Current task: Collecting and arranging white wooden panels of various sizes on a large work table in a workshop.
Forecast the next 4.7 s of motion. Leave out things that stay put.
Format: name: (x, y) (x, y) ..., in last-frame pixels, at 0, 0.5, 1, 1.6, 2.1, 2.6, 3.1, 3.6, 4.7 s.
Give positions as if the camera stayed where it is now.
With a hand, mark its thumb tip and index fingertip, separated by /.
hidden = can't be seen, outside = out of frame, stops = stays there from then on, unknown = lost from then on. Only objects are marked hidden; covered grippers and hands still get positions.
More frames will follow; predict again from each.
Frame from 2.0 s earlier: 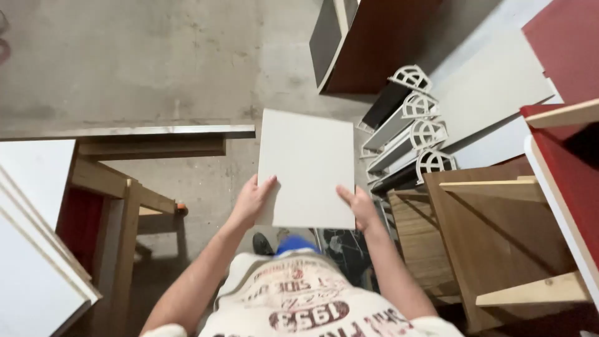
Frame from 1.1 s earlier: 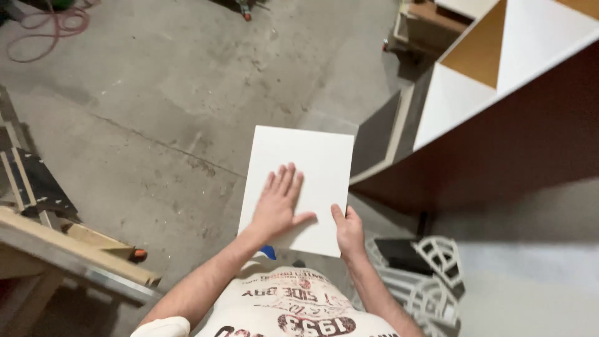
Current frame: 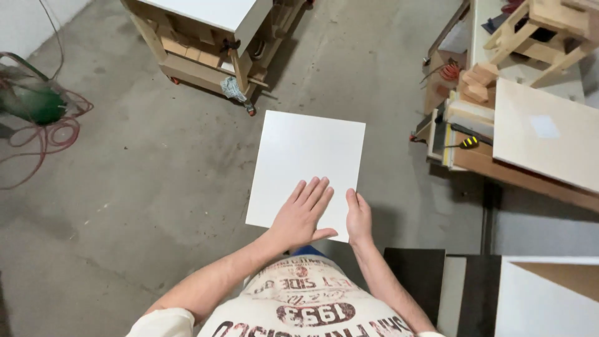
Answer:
small square white panel: (306, 175) (321, 60) outside outside outside outside outside outside outside
left hand: (340, 236)/(332, 189) (283, 67)/(279, 74) outside outside outside outside outside outside outside
right hand: (349, 188)/(344, 189) (356, 59)/(355, 72) outside outside outside outside outside outside outside

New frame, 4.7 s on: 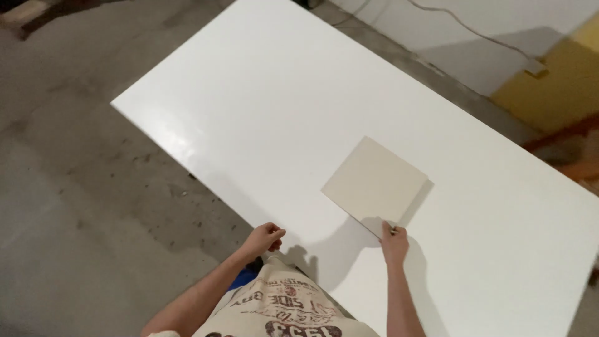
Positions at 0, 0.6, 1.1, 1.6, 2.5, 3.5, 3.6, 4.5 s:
left hand: (285, 232)/(281, 236) (200, 221)/(202, 225) (8, 202)/(7, 183) outside outside outside outside outside
right hand: (384, 224)/(393, 229) (240, 195)/(246, 199) outside outside outside outside outside outside

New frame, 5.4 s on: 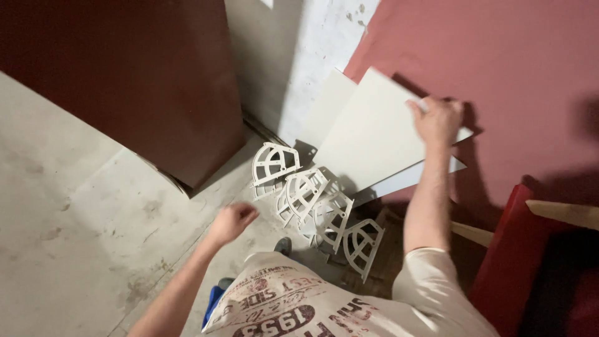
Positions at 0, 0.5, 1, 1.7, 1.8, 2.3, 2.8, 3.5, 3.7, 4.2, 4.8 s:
long rectangular white panel: (382, 133) (339, 132) (228, 131) outside outside outside outside outside outside outside outside
left hand: (259, 213)/(257, 212) (361, 66)/(351, 23) (131, 215)/(135, 189) outside outside outside outside outside outside unknown

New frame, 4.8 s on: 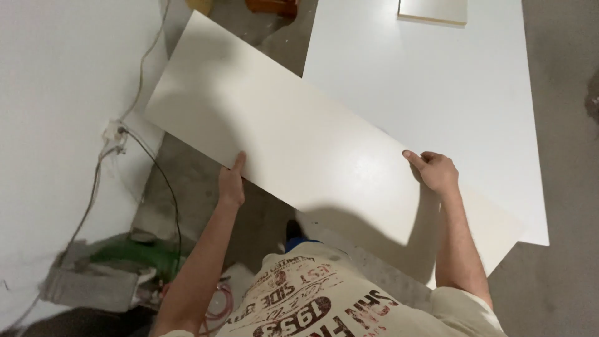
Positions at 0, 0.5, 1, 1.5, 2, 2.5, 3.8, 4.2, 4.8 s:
long rectangular white panel: (328, 161) (288, 129) (279, 96) (310, 58) outside outside outside outside outside
left hand: (241, 148)/(228, 155) (222, 88)/(220, 98) (237, 31)/(234, 48) outside/(280, 15) outside outside unknown
right hand: (404, 154)/(419, 163) (348, 130)/(358, 154) (329, 109)/(333, 137) (349, 67)/(346, 92) outside outside outside outside outside

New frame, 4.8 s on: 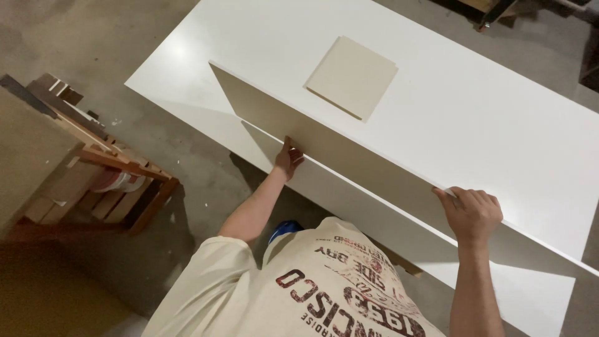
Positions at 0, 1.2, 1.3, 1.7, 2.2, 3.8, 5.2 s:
long rectangular white panel: (374, 178) (371, 178) (370, 179) (375, 179) (378, 182) outside (365, 131)
left hand: (288, 136)/(298, 146) (288, 135)/(294, 152) (299, 139)/(302, 156) (360, 151)/(344, 168) (378, 145)/(351, 158) outside (374, 124)/(381, 123)
right hand: (435, 187)/(452, 197) (434, 188)/(446, 193) (433, 190)/(447, 196) (431, 196)/(446, 200) (428, 212)/(438, 206) (560, 200)/(587, 195) (540, 226)/(514, 213)

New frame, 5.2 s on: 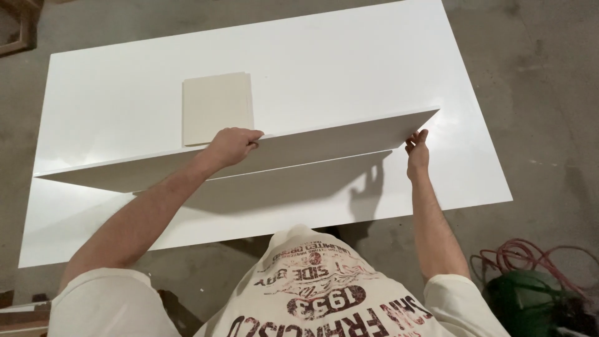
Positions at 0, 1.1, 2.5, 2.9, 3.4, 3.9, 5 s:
long rectangular white panel: (253, 156) (255, 205) (239, 179) (239, 179) (239, 179) hidden hidden
left hand: (254, 146)/(260, 140) (272, 238)/(285, 224) (455, 286)/(466, 261) (579, 232)/(564, 244) outside outside outside
right hand: (430, 129)/(412, 128) (425, 203)/(428, 200) (473, 257)/(450, 249) (572, 273)/(569, 242) outside outside outside

